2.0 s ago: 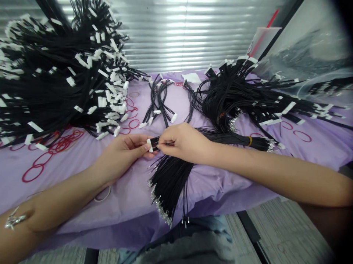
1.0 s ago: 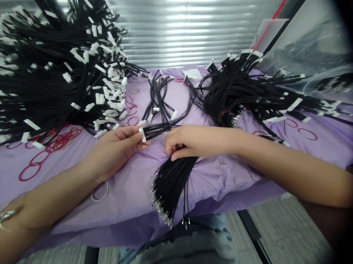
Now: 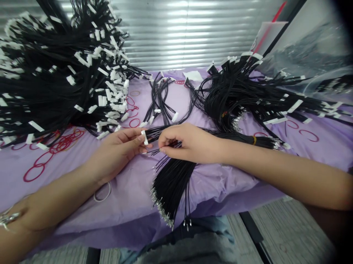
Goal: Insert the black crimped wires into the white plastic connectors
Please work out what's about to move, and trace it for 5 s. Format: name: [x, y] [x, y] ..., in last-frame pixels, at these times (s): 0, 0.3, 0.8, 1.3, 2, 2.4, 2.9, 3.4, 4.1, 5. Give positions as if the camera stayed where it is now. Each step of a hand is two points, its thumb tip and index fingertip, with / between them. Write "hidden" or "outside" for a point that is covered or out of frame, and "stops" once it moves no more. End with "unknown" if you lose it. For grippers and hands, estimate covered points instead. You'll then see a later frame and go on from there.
black wire harness with white connectors: [175, 124] [174, 127] [175, 127] [176, 128] [176, 128] [174, 123] [175, 124] [176, 129] [173, 137] [175, 140]
black crimped wire: hidden hidden hidden hidden hidden hidden [196, 153] [193, 143] [196, 138] [197, 139]
left hand: [148, 137]/[150, 134] [149, 138]/[152, 135] [152, 140]/[153, 135] [154, 142]/[156, 138] [154, 143]/[155, 139] [144, 134]/[145, 126] [148, 137]/[151, 129] [150, 138]/[151, 135] [151, 142]/[153, 146] [153, 147]/[157, 147]
right hand: [164, 150]/[162, 152] [162, 137]/[165, 140] [162, 139]/[165, 141] [158, 141]/[161, 142] [156, 141]/[158, 142] [165, 159]/[165, 158] [170, 166]/[168, 165] [165, 151]/[159, 153] [167, 140]/[169, 144] [167, 143]/[169, 148]

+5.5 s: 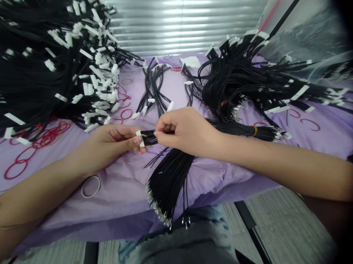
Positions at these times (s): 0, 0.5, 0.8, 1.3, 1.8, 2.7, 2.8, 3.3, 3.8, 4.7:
black wire harness with white connectors: [168, 131] [168, 132] [168, 132] [167, 133] [168, 134] [165, 138] [165, 137] [167, 137] [167, 137] [167, 127]
black crimped wire: [192, 130] [192, 130] [192, 130] [192, 131] [192, 132] [193, 123] [193, 123] [191, 131] [191, 132] hidden
left hand: [144, 140]/[149, 141] [146, 141]/[147, 149] [146, 142]/[147, 149] [146, 145]/[150, 147] [146, 147]/[149, 149] [147, 146]/[150, 149] [147, 146]/[148, 150] [147, 146]/[149, 149] [149, 148]/[150, 152] [145, 134]/[146, 137]
right hand: [158, 135]/[161, 141] [157, 136]/[160, 142] [157, 137]/[159, 142] [157, 137]/[158, 143] [154, 140]/[156, 144] [162, 128]/[163, 133] [162, 128]/[163, 132] [156, 137]/[158, 141] [155, 137]/[157, 142] [159, 158]/[160, 155]

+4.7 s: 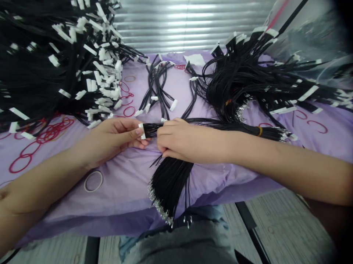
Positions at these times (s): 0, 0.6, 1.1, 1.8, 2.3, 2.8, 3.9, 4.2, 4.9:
black crimped wire: [194, 141] [194, 132] [195, 130] [194, 127] [195, 130] [192, 130] [194, 131] [194, 130] hidden
right hand: [161, 156]/[163, 153] [158, 135]/[158, 140] [162, 131]/[165, 136] [158, 125]/[158, 129] [155, 133]/[159, 138] [159, 135]/[158, 135] [162, 133]/[164, 135] [159, 134]/[159, 133] [170, 153]/[174, 153]

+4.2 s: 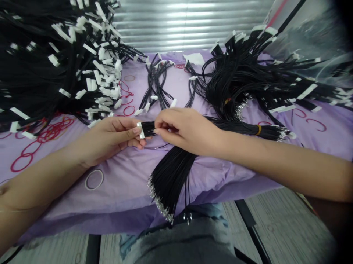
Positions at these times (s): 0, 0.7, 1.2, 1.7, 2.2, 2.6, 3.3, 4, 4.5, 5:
black wire harness with white connectors: [170, 125] [168, 125] [170, 125] [172, 126] [173, 126] [173, 126] [177, 125] [173, 124] stops
black crimped wire: hidden [195, 141] [193, 139] [193, 128] [194, 128] [194, 129] [194, 128] hidden hidden hidden
black crimped wire: hidden hidden hidden hidden hidden hidden hidden [190, 150] [189, 143] [189, 138]
left hand: [145, 132]/[146, 136] [145, 131]/[145, 136] [147, 132]/[146, 136] [144, 133]/[147, 138] [144, 134]/[148, 137] [145, 135]/[150, 137] [150, 138]/[153, 143] [149, 134]/[149, 138] [148, 134]/[151, 135] [147, 133]/[151, 134]
right hand: [158, 133]/[158, 132] [169, 152]/[173, 151] [167, 146]/[170, 148] [155, 125]/[156, 127] [155, 129]/[156, 131] [153, 129]/[155, 131] [152, 135]/[154, 137] [161, 176]/[161, 175] [156, 157]/[158, 160] [154, 148]/[156, 152]

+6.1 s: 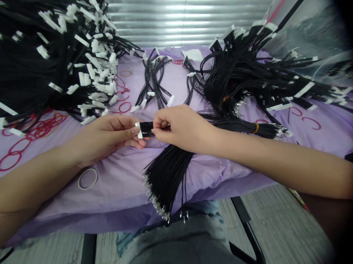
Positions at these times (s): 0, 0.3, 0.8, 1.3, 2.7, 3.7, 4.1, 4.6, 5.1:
black wire harness with white connectors: [170, 124] [169, 124] [169, 124] [171, 122] [174, 118] [173, 112] [212, 42] [321, 20] hidden
left hand: [144, 131]/[145, 134] [145, 132]/[145, 134] [144, 131]/[147, 132] [146, 132]/[148, 134] [147, 133]/[150, 132] [110, 109]/[133, 105] [127, 58]/[130, 58] [221, 150]/[222, 119] [171, 105]/[173, 99]
right hand: [157, 131]/[158, 135] [156, 132]/[157, 135] [157, 130]/[156, 132] [153, 128]/[155, 132] [147, 133]/[149, 134] [197, 103]/[189, 106] unknown

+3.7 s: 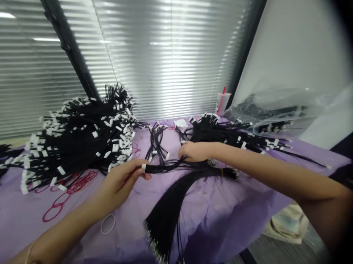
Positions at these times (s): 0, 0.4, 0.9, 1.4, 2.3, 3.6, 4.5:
black wire harness with white connectors: [170, 166] [180, 142] [236, 115] hidden hidden hidden hidden
black wire harness with white connectors: [158, 148] [158, 148] [158, 148] [159, 147] [158, 151] [171, 150] [171, 159]
left hand: [143, 169]/[151, 166] [150, 148]/[149, 143] [205, 190]/[203, 167] [169, 160]/[171, 155] [156, 174]/[161, 168] [156, 161]/[149, 155] [150, 181]/[150, 171]
right hand: [185, 158]/[181, 160] [202, 120]/[202, 122] [241, 108]/[247, 109] [189, 143]/[186, 141] [168, 169]/[161, 163] [178, 151]/[170, 142] [165, 206]/[162, 204]

